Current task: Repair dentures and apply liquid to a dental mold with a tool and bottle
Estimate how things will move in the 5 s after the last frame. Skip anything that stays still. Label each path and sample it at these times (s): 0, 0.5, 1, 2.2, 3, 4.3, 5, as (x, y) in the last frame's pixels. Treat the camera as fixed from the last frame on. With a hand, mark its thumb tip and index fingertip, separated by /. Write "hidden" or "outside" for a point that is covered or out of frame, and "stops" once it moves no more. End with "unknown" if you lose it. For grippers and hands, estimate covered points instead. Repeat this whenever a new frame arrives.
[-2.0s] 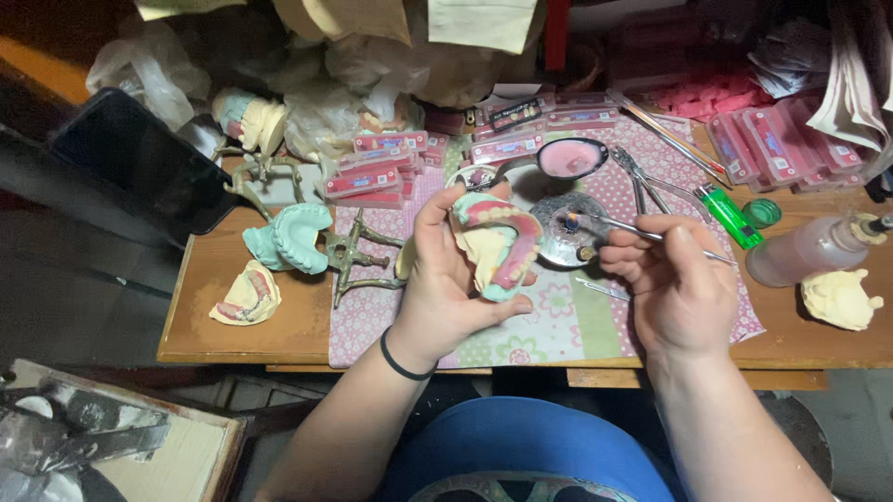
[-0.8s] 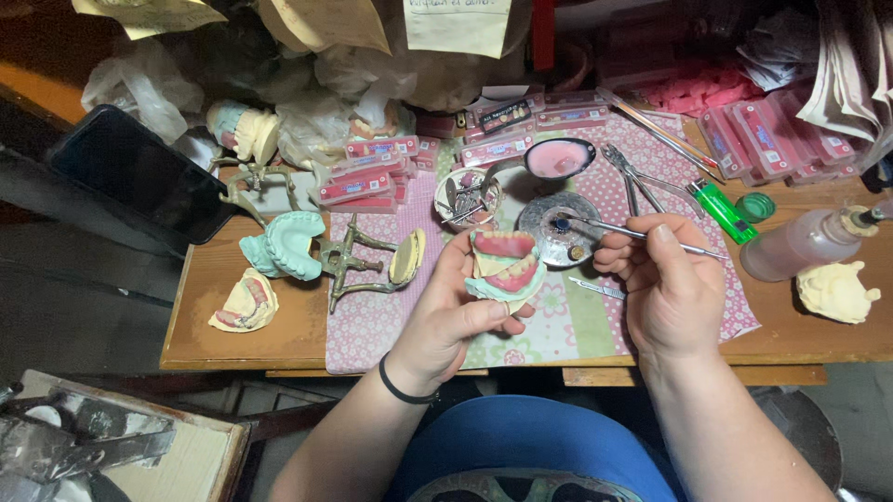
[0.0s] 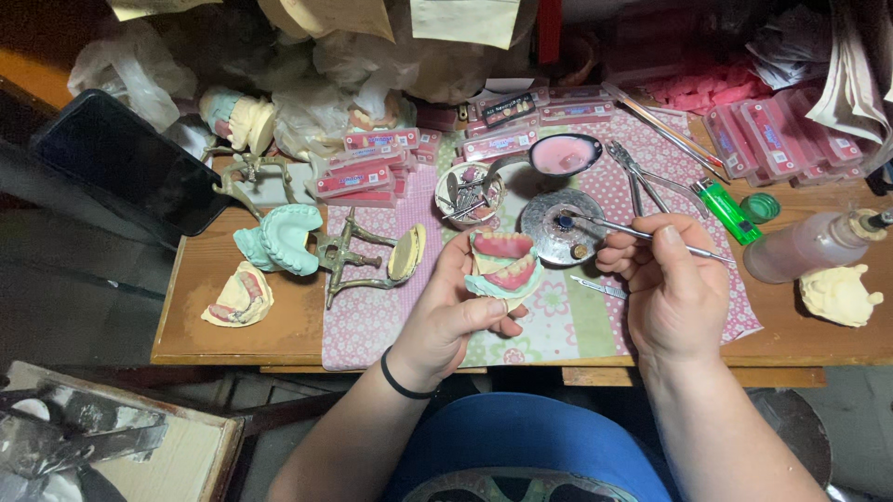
metal wax knife with dark tip: (649, 237) (647, 237) (640, 304) (598, 332) (590, 337) (603, 336) (647, 245)
right hand: (666, 232)/(641, 225) (666, 232)/(641, 225) (647, 304)/(620, 293) (604, 343)/(578, 325) (593, 352)/(568, 326) (606, 350)/(580, 325) (662, 238)/(630, 236)

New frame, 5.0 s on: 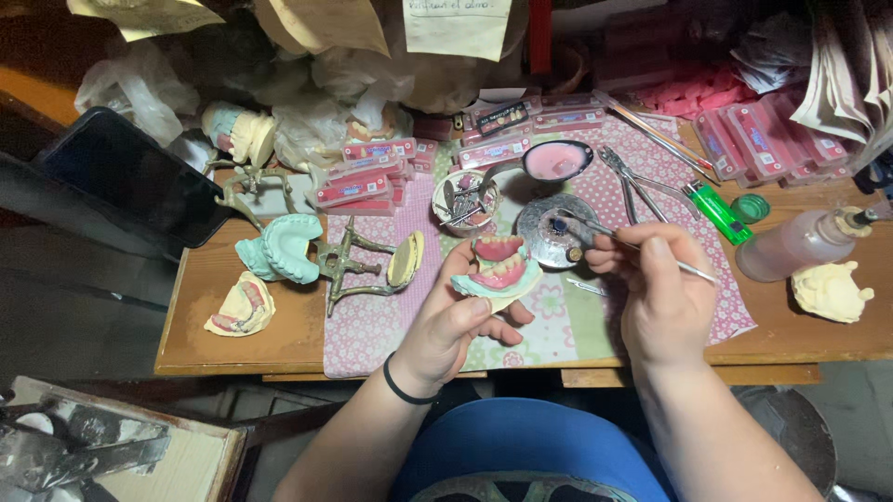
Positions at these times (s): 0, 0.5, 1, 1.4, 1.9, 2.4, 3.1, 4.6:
metal wax knife with dark tip: (638, 247) (639, 246) (640, 248) (653, 277) (587, 343) (589, 348) (597, 346) (605, 303)
right hand: (652, 239)/(621, 239) (649, 236)/(628, 236) (648, 236)/(627, 236) (649, 262)/(624, 257) (586, 360)/(563, 330) (591, 367)/(564, 335) (595, 361)/(574, 331) (625, 304)/(593, 294)

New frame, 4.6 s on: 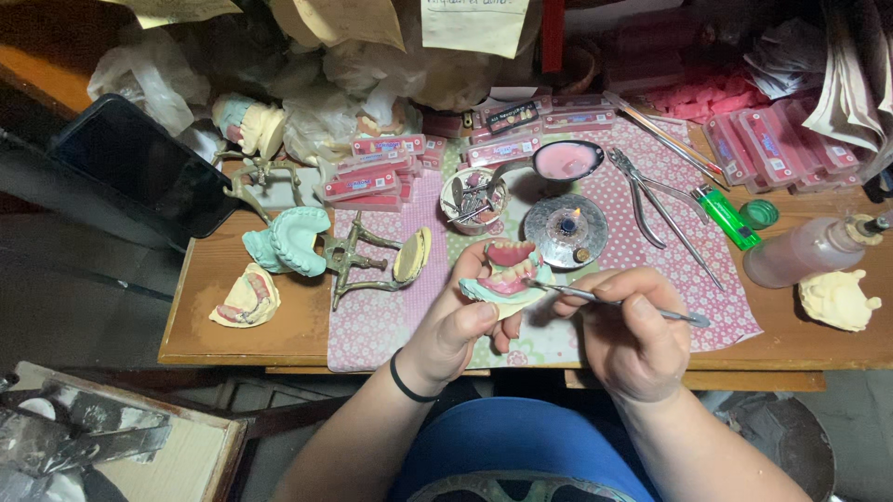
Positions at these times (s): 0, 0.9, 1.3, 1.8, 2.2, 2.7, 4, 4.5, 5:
metal wax knife with dark tip: (614, 303) (594, 302) (670, 257) (655, 266) stops
plastic torch bottle with pink liquid: (805, 251) (805, 251) (805, 251) (805, 251) (813, 256) (572, 314) (577, 331) (593, 313) (582, 322)
left hand: (494, 311)/(511, 249) (494, 315)/(511, 252) (494, 315)/(513, 254) (499, 314)/(512, 251) (497, 312)/(504, 246) (497, 308)/(506, 253) (503, 317)/(511, 249) (498, 314)/(509, 249) (473, 301)/(512, 238)
right hand: (633, 304)/(601, 294) (613, 304)/(586, 296) (678, 321)/(664, 237) (669, 272)/(672, 263) (760, 262)/(848, 248) (544, 352)/(577, 277) (540, 372)/(577, 296) (559, 347)/(599, 280) (545, 359)/(565, 293)

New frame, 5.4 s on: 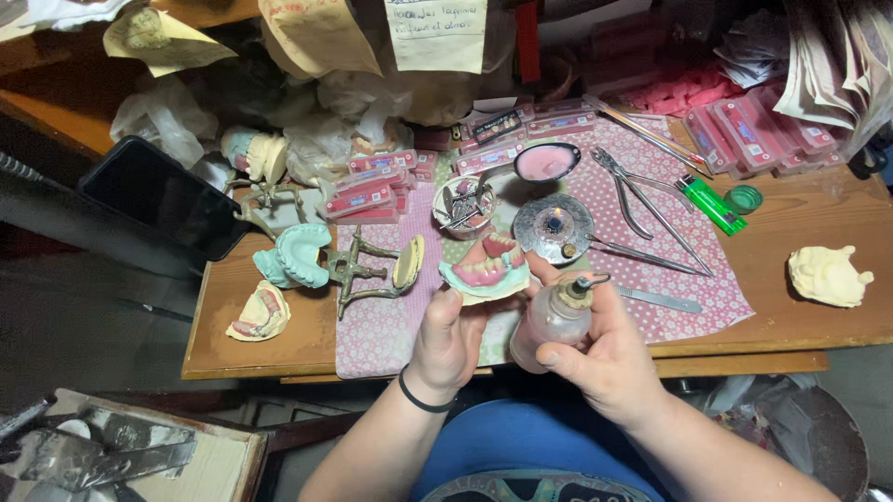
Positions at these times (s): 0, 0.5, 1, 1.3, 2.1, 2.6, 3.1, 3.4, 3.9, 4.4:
plastic torch bottle with pink liquid: (553, 325) (549, 333) (554, 313) (559, 308) (559, 314) (565, 316) (574, 309) (578, 306) (565, 322) (571, 318)
left hand: (460, 291)/(509, 245) (507, 317)/(457, 236) (493, 310)/(461, 244) (495, 310)/(461, 245) (481, 314)/(467, 259) (470, 307)/(469, 248) (462, 310)/(472, 248) (457, 315)/(470, 240) (454, 309)/(468, 245) (448, 300)/(485, 241)
right hand: (546, 354)/(554, 280) (539, 370)/(553, 301) (520, 349)/(552, 282) (528, 339)/(563, 278) (527, 347)/(561, 283) (535, 351)/(565, 287) (545, 343)/(575, 284) (548, 338)/(578, 279) (535, 362)/(563, 291) (545, 358)/(574, 285)

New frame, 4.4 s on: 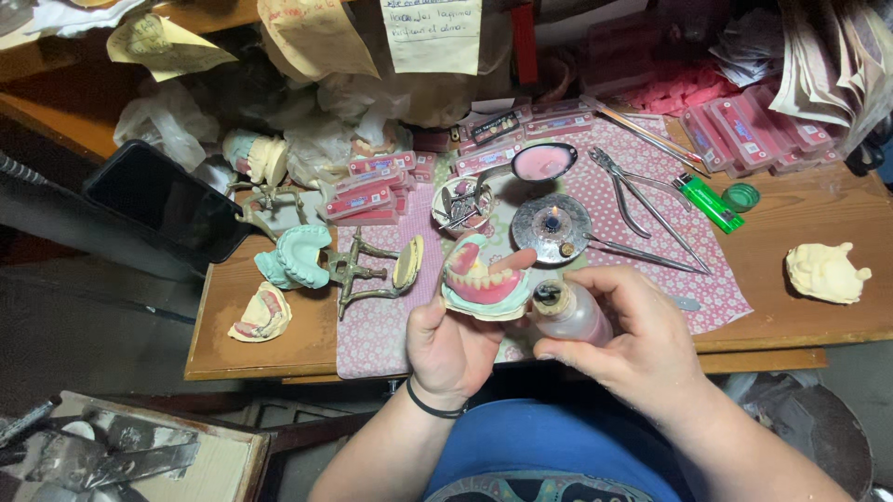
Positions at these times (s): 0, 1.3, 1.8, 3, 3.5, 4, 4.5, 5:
pink wax denture on green and cream plaster mold: (486, 280) (511, 284) stops
plastic torch bottle with pink liquid: (569, 314) (779, 230) stops
long double-ended metal wax spatula: (664, 223) (664, 223) (643, 202) (644, 337) (635, 346) (643, 341) (650, 328) (641, 356)
left hand: (446, 297)/(483, 239) (508, 319)/(492, 254) (504, 326)/(487, 258) (501, 315)/(490, 254) stops
right hand: (543, 355)/(572, 281) (816, 242)/outside (678, 234)/(675, 228) (554, 309)/(581, 304) (544, 312)/(565, 312) (550, 309)/(570, 313) (555, 308)/(582, 304) (547, 324)/(569, 322)

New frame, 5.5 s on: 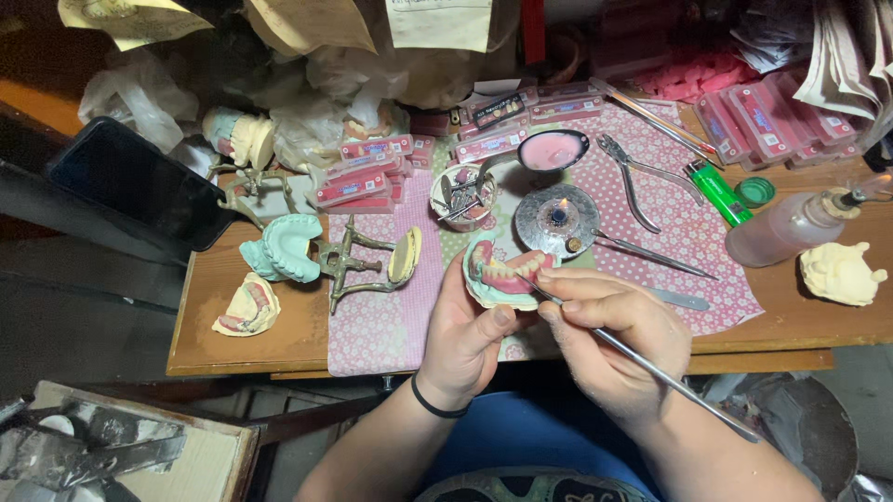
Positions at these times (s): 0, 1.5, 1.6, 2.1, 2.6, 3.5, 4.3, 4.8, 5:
plastic torch bottle with pink liquid: (786, 229) (786, 229) (786, 229) (786, 229) (786, 229) (786, 229) (786, 229) (774, 239) (668, 291)
long double-ended metal wax spatula: (639, 360) (686, 110) (683, 110) (690, 103) (688, 110) (651, 201) (683, 209) stops
right hand: (546, 313)/(570, 318) (616, 143)/(615, 134) (614, 140)/(620, 134) (622, 121)/(638, 120) (625, 129)/(637, 122) (698, 247)/(693, 245) (747, 271)/(763, 285) (720, 247)/(822, 222) (629, 309)/(691, 252)

